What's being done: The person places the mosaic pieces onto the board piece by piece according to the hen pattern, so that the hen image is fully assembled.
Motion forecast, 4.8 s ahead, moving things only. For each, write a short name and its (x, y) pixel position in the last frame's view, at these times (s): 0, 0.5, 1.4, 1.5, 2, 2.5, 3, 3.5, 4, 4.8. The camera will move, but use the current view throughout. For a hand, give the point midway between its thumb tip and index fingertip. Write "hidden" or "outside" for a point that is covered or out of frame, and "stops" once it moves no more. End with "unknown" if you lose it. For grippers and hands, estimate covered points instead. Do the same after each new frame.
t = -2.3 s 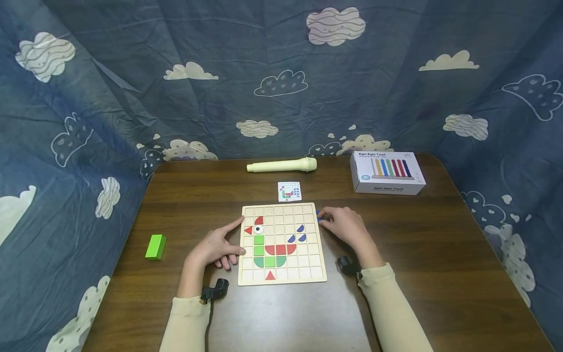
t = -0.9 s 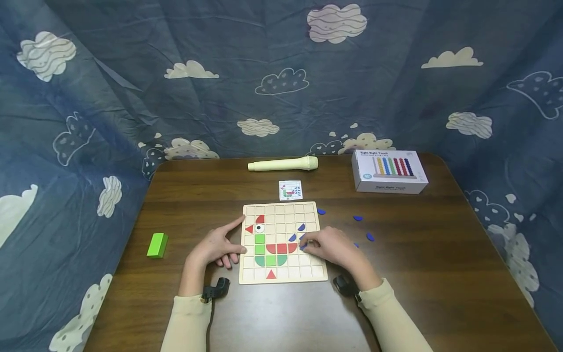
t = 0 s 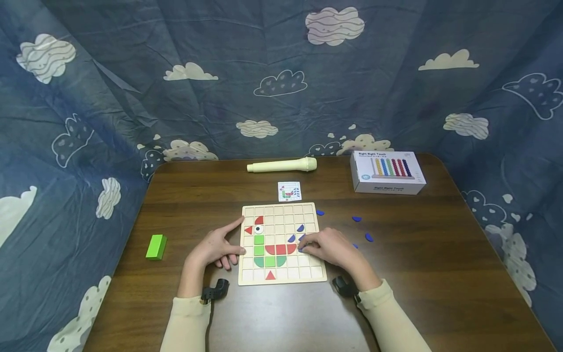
blue semicircle mosaic piece: (320, 212) (321, 212) (312, 226) stops
blue semicircle mosaic piece: (357, 219) (357, 219) (357, 219) (357, 219) (357, 219) (357, 219) (356, 218) (356, 219) (313, 231) (311, 237)
right hand: (309, 248) (330, 212) (319, 226) (319, 226) (318, 227) (357, 214) (361, 218) (365, 219) (324, 232) (318, 236)

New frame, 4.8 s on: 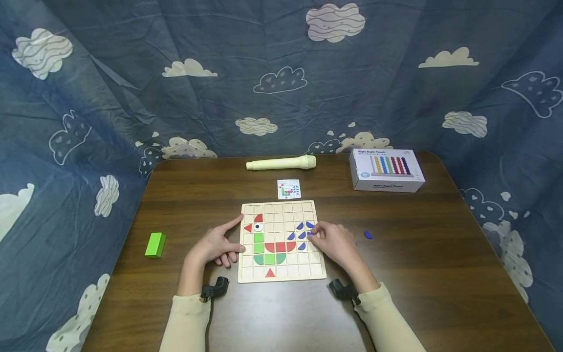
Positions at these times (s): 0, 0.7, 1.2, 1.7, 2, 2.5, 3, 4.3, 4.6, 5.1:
blue semicircle mosaic piece: hidden (351, 244) (350, 244) (349, 245) (349, 245) (315, 246) stops
blue semicircle mosaic piece: (369, 235) (369, 235) (369, 235) (369, 235) (369, 235) (369, 235) (369, 235) (364, 235) (321, 251) (314, 256)
right hand: (318, 234) (359, 244) (360, 244) (359, 242) (357, 245) (325, 247) (321, 244) (370, 237) (333, 251) (323, 257)

